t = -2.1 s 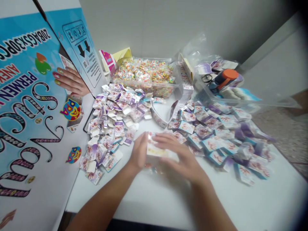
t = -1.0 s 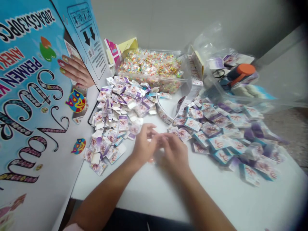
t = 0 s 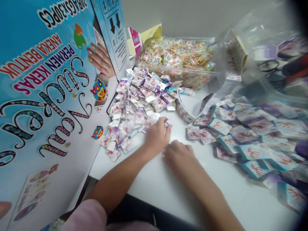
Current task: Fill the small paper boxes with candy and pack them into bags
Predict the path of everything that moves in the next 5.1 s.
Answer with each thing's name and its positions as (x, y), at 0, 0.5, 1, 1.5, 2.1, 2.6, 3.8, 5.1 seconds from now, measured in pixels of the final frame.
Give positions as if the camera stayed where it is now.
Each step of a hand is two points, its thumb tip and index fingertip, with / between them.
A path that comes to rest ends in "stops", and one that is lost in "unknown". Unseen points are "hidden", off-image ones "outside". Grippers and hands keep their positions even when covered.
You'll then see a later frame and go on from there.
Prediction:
small nail sticker sheet: (186, 137) (189, 135) (193, 133) (186, 134) (188, 134) (196, 133) (193, 134) hidden
small purple and white paper box: (165, 126) (163, 124) (176, 133) (174, 137) (173, 134) (176, 133) (177, 135) (179, 135)
small wrapped orange candy: (164, 155) (180, 145) (202, 130) (185, 131) hidden hidden hidden hidden
left hand: (170, 126)/(167, 120) (170, 124)/(166, 119) (185, 142)/(179, 138) (190, 147)/(183, 144) (183, 136)/(173, 139) (190, 139)/(178, 139) (184, 144)/(179, 141) (178, 142)/(175, 141)
right hand: (167, 155)/(168, 157) (170, 150)/(170, 153) (199, 132)/(202, 129) (189, 137)/(183, 136) (187, 136)/(185, 130) (191, 136)/(189, 133) (188, 134)/(193, 126) (181, 138)/(180, 133)

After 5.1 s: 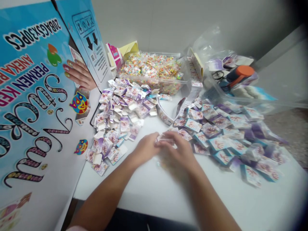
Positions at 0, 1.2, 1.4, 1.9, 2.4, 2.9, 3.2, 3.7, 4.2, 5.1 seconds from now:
small purple and white paper box: (162, 139) (156, 142) (157, 140) (156, 145) (156, 145) (154, 143) (155, 146) (159, 136) (155, 142) (156, 144)
right hand: (163, 142)/(162, 137) (161, 145)/(159, 135) (158, 144)/(160, 135) (159, 143)/(158, 142) (159, 140)/(160, 140) (156, 143)/(156, 147) (158, 141)/(162, 146) (169, 134)/(169, 141) (163, 143)/(165, 150) (163, 144)/(166, 155)

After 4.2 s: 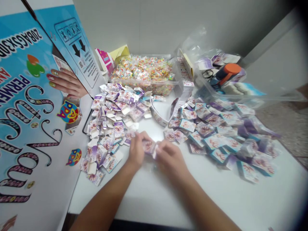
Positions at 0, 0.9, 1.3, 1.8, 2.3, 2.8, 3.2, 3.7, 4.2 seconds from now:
small purple and white paper box: (149, 147) (151, 149) (150, 150) (154, 151) (150, 150) (149, 148) (149, 147) stops
left hand: (138, 131)/(153, 145) (138, 133)/(155, 147) (140, 135)/(157, 146) (145, 141)/(161, 147) (138, 138)/(158, 148) (143, 136)/(155, 147) (148, 138)/(152, 145) (152, 141)/(157, 142) (155, 143)/(158, 142)
right hand: (157, 148)/(160, 155) (157, 149)/(162, 160) (156, 150)/(161, 160) (159, 150)/(165, 157) (153, 153)/(161, 159) (155, 148)/(157, 155) (157, 148)/(156, 147) (158, 149)/(157, 149) (159, 149)/(163, 147)

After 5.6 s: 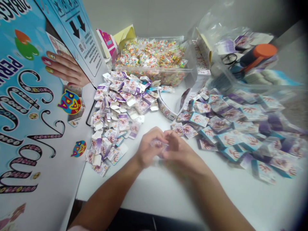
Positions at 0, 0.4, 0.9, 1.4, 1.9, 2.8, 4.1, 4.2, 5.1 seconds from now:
small purple and white paper box: (159, 146) (158, 146) (160, 147) (162, 138) hidden hidden hidden hidden hidden
small nail sticker sheet: hidden hidden hidden hidden hidden hidden (157, 144) (161, 145) (172, 135)
left hand: (164, 149)/(166, 146) (164, 147)/(166, 145) (161, 132)/(160, 142) (157, 126)/(160, 134) (154, 124)/(157, 133) (157, 125)/(156, 133) (162, 130)/(159, 135) (162, 129)/(160, 135) (173, 139)/(170, 134)
right hand: (161, 154)/(165, 138) (163, 145)/(166, 140) (150, 153)/(161, 143) (162, 138)/(164, 146) (206, 121)/(200, 122) (179, 120)/(179, 125) (167, 147)/(159, 132) (168, 146)/(160, 131) (182, 129)/(181, 130)

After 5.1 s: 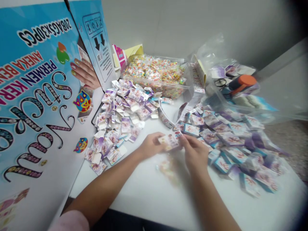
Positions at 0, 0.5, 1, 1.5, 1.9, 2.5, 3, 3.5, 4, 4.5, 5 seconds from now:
small purple and white paper box: (135, 133) (135, 133) (134, 136) (147, 138) (159, 139) (165, 138) (168, 142) (163, 143) (167, 146) (165, 140) (165, 137)
small nail sticker sheet: (170, 141) (168, 142) (176, 138) (173, 141) (171, 139) (173, 140) (178, 140) hidden hidden hidden hidden
left hand: (171, 144)/(169, 141) (164, 145)/(168, 147) (159, 138)/(153, 131) (153, 139)/(154, 130) (158, 139)/(161, 136) (165, 140)/(162, 142) (174, 150)/(166, 145) (171, 150)/(162, 145) (173, 156)/(169, 148) (169, 148)/(164, 144) (170, 145)/(168, 139)
right hand: (179, 137)/(178, 138) (172, 143)/(167, 138) (182, 139)/(180, 131) (180, 149)/(174, 151) (172, 155)/(167, 152) (176, 146)/(179, 151) (182, 140)/(185, 137) (173, 147)/(172, 140) (174, 149)/(171, 140) (168, 149)/(168, 135) (171, 146)/(170, 136)

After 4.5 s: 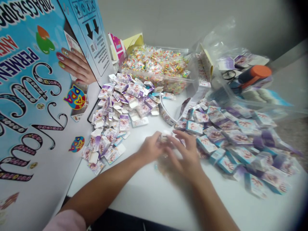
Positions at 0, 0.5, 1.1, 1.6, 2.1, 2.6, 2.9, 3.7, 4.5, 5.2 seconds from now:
small purple and white paper box: (164, 139) (164, 136) (163, 137) (161, 137) (161, 139) (161, 138) (159, 141) (159, 140) (159, 140) (173, 141)
left hand: (169, 146)/(163, 142) (170, 145)/(168, 137) (164, 138)/(171, 137) (162, 140)/(168, 143) (163, 142)/(167, 146) (165, 141)/(165, 143) (159, 131)/(165, 139) (153, 125)/(165, 137) (155, 127)/(167, 140) (154, 131)/(166, 137)
right hand: (168, 149)/(168, 134) (171, 145)/(170, 135) (168, 147)/(163, 137) (165, 148)/(161, 139) (165, 149)/(162, 145) (166, 147)/(164, 143) (164, 148)/(159, 145) (161, 148)/(157, 142) (160, 151)/(155, 145) (204, 135)/(203, 134)

